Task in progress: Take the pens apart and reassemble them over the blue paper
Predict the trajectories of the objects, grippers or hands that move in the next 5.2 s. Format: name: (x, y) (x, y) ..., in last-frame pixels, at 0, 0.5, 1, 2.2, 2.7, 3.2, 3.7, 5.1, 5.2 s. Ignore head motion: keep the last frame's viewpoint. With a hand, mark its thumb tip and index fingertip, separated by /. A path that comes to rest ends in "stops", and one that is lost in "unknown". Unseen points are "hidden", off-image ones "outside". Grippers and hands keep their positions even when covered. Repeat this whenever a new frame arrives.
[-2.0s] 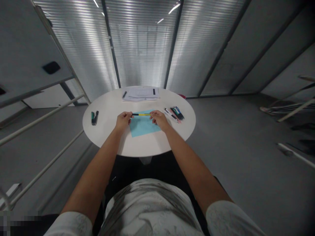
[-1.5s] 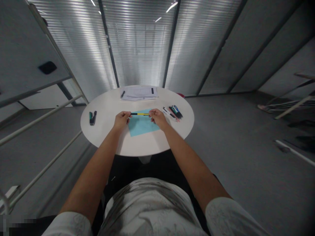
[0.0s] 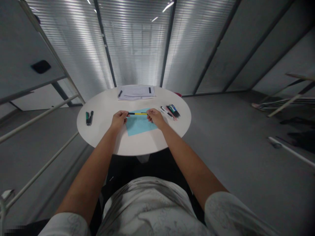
yellow and black pen barrel: (138, 113) (138, 114) (138, 115) (143, 111) (144, 111) (143, 112) (142, 115) (144, 113) (145, 112)
small pen tip cone: hidden hidden hidden (126, 113) (132, 120) stops
left hand: (128, 113)/(128, 114) (129, 112)/(128, 114) (128, 113)/(128, 114) (128, 111)/(127, 114) (136, 121)/(133, 121) (134, 120)/(132, 117) (131, 114)/(130, 114) (126, 112)/(124, 112) (125, 111)/(124, 112)

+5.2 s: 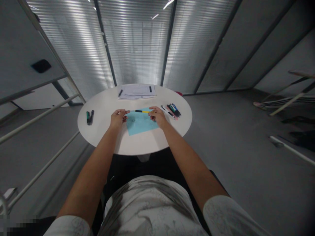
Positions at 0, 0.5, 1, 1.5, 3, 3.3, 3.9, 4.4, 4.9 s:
yellow and black pen barrel: (145, 111) (147, 110) (150, 110) (153, 110) (148, 113) (148, 113) stops
thin ink refill: (130, 111) (130, 110) (130, 110) (130, 111) (137, 115) (140, 111) (140, 115) stops
left hand: (126, 111)/(124, 111) (122, 109)/(121, 111) (123, 110)/(121, 111) (124, 111)/(122, 112) (131, 113)/(129, 114) (127, 112)/(126, 113) (130, 116)/(131, 115) (127, 114)/(128, 113) (125, 113)/(126, 112)
right hand: (149, 114)/(150, 109) (152, 110)/(153, 109) (153, 106)/(155, 108) (156, 104)/(156, 108) (143, 118)/(144, 118) (147, 115)/(147, 115) (148, 116)/(148, 115) (156, 111)/(154, 111) (156, 112)/(153, 112)

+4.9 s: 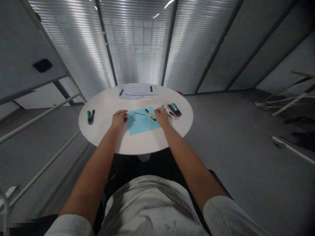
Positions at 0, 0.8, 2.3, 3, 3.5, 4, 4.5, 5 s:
yellow and black pen barrel: (151, 115) (150, 114) (149, 114) (147, 117) (147, 117) (147, 117) (141, 119) (140, 117)
left hand: (126, 113)/(127, 111) (127, 113)/(127, 112) (127, 113)/(127, 112) (127, 113)/(127, 112) (128, 113)/(129, 113) (130, 115)/(131, 114) (137, 120)/(137, 116) (138, 120)/(138, 119)
right hand: (156, 111)/(154, 112) (153, 113)/(152, 113) (151, 115)/(149, 114) (149, 118)/(146, 116) (149, 118)/(147, 117) (149, 117)/(147, 117) (142, 117)/(141, 117) (143, 118)/(140, 117)

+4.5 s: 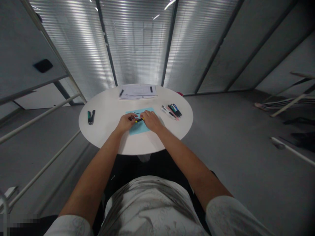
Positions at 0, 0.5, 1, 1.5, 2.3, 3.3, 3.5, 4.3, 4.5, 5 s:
yellow and black pen barrel: (141, 119) (141, 118) (142, 116) (139, 116) (138, 118) (139, 118) (139, 118) (140, 118) (143, 113) (147, 110)
left hand: (137, 120)/(138, 117) (138, 120)/(138, 119) (136, 116)/(134, 117) (134, 115)/(133, 114) (136, 116)/(135, 118) (136, 115)/(135, 117) (135, 114)/(136, 116) stops
right hand: (142, 117)/(141, 117) (143, 118)/(140, 118) (140, 119)/(141, 114) (141, 119)/(137, 113) (142, 120)/(136, 114) (141, 120)/(138, 116) (141, 119)/(139, 116) (141, 119)/(139, 116) (144, 115)/(142, 113) (147, 112)/(147, 109)

